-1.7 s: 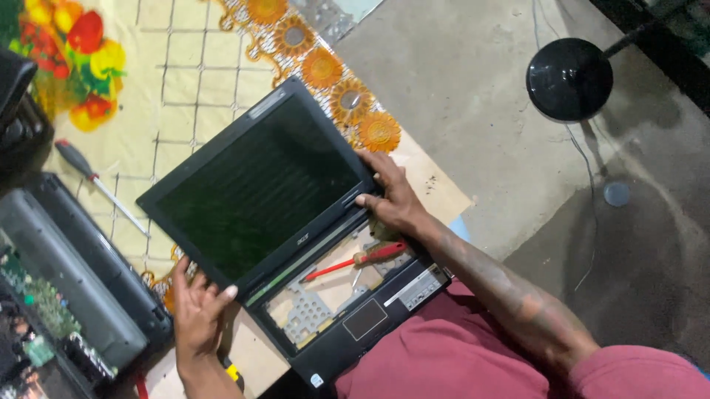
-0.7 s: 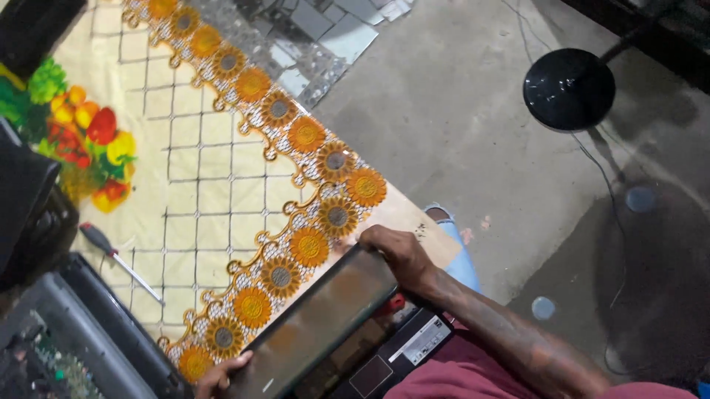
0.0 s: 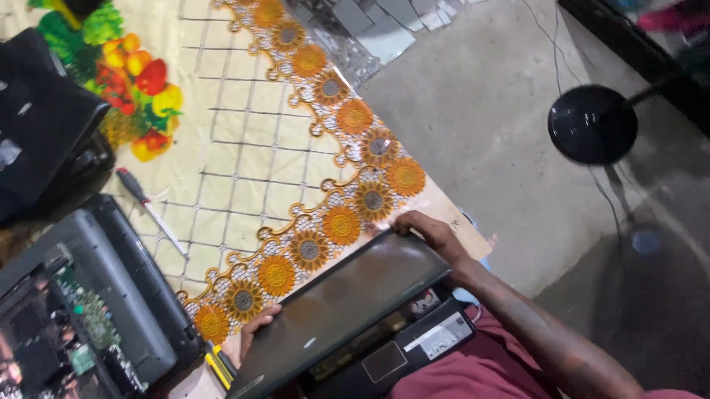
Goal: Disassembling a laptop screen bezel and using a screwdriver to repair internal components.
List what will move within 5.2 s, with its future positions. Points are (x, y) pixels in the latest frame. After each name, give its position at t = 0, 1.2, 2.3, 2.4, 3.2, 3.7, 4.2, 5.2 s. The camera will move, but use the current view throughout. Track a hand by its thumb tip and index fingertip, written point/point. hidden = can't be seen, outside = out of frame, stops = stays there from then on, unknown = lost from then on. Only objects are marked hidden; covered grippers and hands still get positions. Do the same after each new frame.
black Acer laptop: (357, 321) (335, 326) (344, 336) (340, 347) (346, 325) (342, 313) (337, 298) (340, 287)
left hand: (263, 340)/(269, 323) (244, 357)/(239, 347) (245, 384)/(255, 347) outside/(248, 349) (250, 345)/(261, 327) (257, 349)/(253, 327) (252, 342)/(252, 330) outside
right hand: (401, 239)/(400, 234) (178, 163)/(186, 172) (362, 155)/(363, 149) (363, 152)/(362, 148) (397, 289)/(387, 267) (380, 253)/(379, 236) (368, 215)/(366, 197) (435, 216)/(430, 217)

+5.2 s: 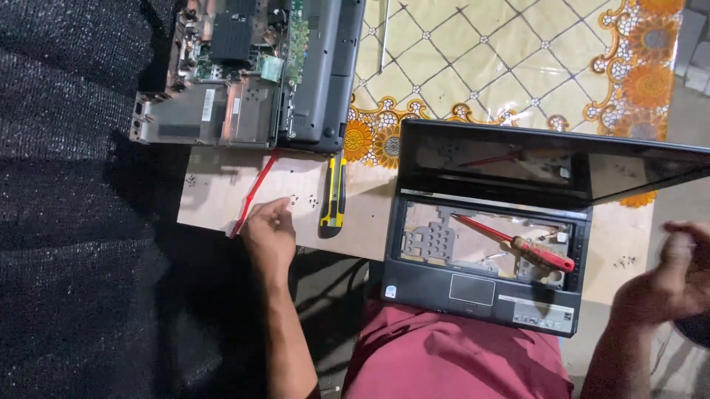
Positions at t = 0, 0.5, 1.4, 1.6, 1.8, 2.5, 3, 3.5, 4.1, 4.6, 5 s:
black Acer laptop: (494, 211) (494, 211) (494, 211) (494, 211) (494, 211) (494, 211) (494, 211) (494, 211) (515, 205) (509, 205) (509, 204)
red-shafted screwdriver: (517, 243) (521, 242) (546, 298) (553, 309) (554, 312) (547, 305) (549, 307) (610, 306) (640, 301) (640, 268) (637, 259)
tiny dark screw: hidden hidden hidden (470, 252) (467, 251) (468, 253) (475, 244) (548, 226) (592, 212) (616, 167) (620, 162)
left hand: (287, 211)/(290, 199) (310, 211)/(315, 204) (444, 245)/(450, 231) (454, 247)/(459, 242) (457, 250)/(462, 246) (464, 253)/(470, 250) (476, 246)/(474, 226) (523, 225)/(525, 215) (598, 144)/(634, 122) (641, 159)/(666, 134) (647, 150)/(660, 138)
right hand: (673, 234)/(671, 229) (535, 260)/(542, 237) (547, 317)/(555, 288) (555, 326)/(561, 301) (561, 331)/(562, 304) (552, 328)/(552, 297) (552, 321)/(556, 294) (609, 322)/(617, 298) (637, 318)/(651, 295) (631, 286)/(657, 264) (628, 276)/(652, 256)

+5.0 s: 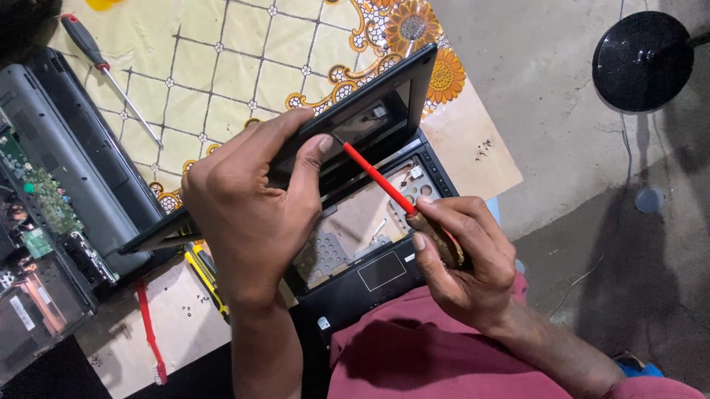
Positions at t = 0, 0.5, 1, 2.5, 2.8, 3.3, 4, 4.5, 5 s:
red-shafted screwdriver: (414, 213) (412, 212) (408, 220) (406, 226) (409, 227) (416, 225) (428, 223) (435, 226) (444, 315)
tiny dark screw: (335, 135) (334, 131) (333, 131) (314, 141) (324, 138) (333, 139) (351, 133) (361, 133) hidden
left hand: (318, 133)/(313, 117) (318, 130)/(314, 120) (318, 128)/(313, 120) (314, 147)/(316, 123) (311, 142)/(313, 118) (311, 143)/(313, 118) (312, 140)/(312, 118) (316, 141)/(312, 114) (301, 148)/(313, 119)
right hand: (418, 233)/(424, 201) (417, 231)/(423, 199) (409, 243)/(417, 206) (416, 237)/(415, 205) (419, 244)/(420, 228) (426, 242)/(428, 222) (438, 241)/(440, 221) (443, 246)/(447, 225) (405, 311)/(435, 311)

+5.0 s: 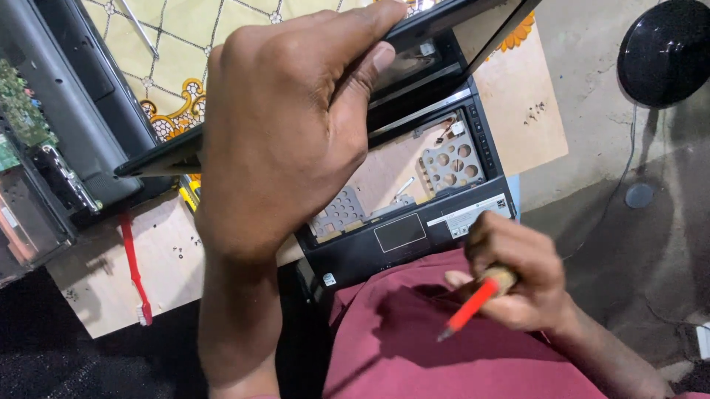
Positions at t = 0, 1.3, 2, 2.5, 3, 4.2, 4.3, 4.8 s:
red-shafted screwdriver: (490, 287) (474, 212) (494, 203) (491, 203) (482, 218) (447, 219) (449, 219) (477, 194)
tiny dark screw: hidden hidden hidden hidden hidden (381, 184) (381, 182) (415, 140)
left hand: (384, 55)/(412, 12) (381, 64)/(390, 24) (410, 138)/(403, 132) (408, 145)/(403, 142) (371, 178)/(374, 167) (381, 185)/(378, 169) (379, 183)/(377, 165) (407, 143)/(414, 134)
right hand: (446, 279)/(478, 282) (456, 220)/(465, 199) (491, 214)/(491, 193) (486, 216)/(487, 194) (486, 243)/(488, 214) (467, 248)/(455, 218) (466, 245)/(458, 215) (479, 224)/(489, 188)

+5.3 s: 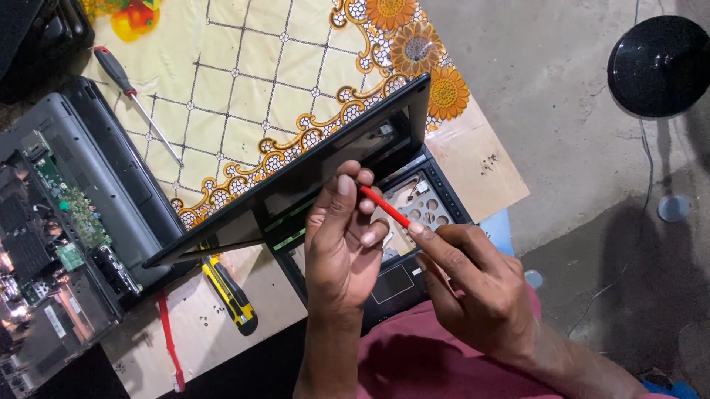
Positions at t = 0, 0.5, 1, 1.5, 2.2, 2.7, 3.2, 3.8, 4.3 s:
red-shafted screwdriver: (412, 226) (403, 221) (398, 224) (395, 223) (392, 222) (392, 220) (393, 218) (408, 244) (409, 236)
tiny dark screw: (355, 182) (342, 167) (337, 160) (335, 157) stops
left hand: (346, 186)/(355, 171) (332, 172)/(345, 159) (329, 165)/(344, 154) (328, 162)/(343, 152) (327, 162)/(341, 151) (331, 182)/(341, 165) (316, 159)/(316, 134) (316, 155)/(319, 147) (315, 156)/(319, 145)
right hand: (426, 252)/(418, 227) (434, 256)/(405, 223) (416, 253)/(401, 222) (411, 254)/(398, 222) (408, 252)/(394, 218) (407, 253)/(395, 217) (405, 255)/(396, 214) (417, 256)/(399, 226) (419, 251)/(401, 230)

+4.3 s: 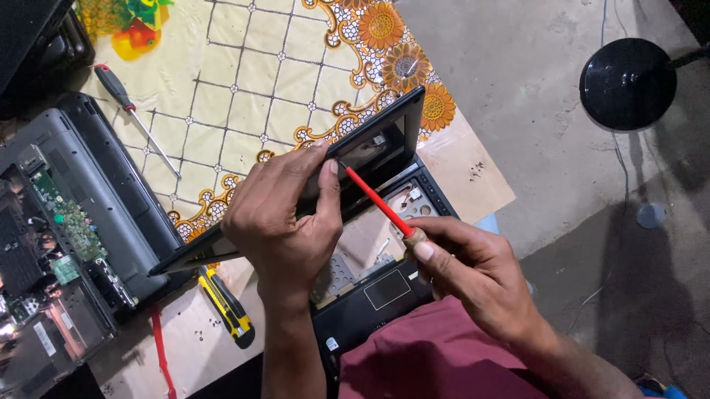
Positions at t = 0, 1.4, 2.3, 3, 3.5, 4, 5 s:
black Acer laptop: (344, 211) (325, 219) (322, 220) (315, 225) (313, 227) (308, 232) (308, 235)
red-shafted screwdriver: (410, 234) (405, 244) (398, 250) (410, 259) (406, 255) (418, 247) (419, 252)
left hand: (324, 158)/(328, 148) (318, 162)/(323, 153) (319, 169)/(325, 152) (321, 175)/(325, 159) (324, 176)/(325, 164) stops
right hand: (421, 248)/(402, 230) (411, 267)/(406, 250) (405, 275)/(400, 262) (435, 242)/(386, 271) (423, 243)/(383, 258) (432, 240)/(389, 253) (435, 241)/(399, 271)

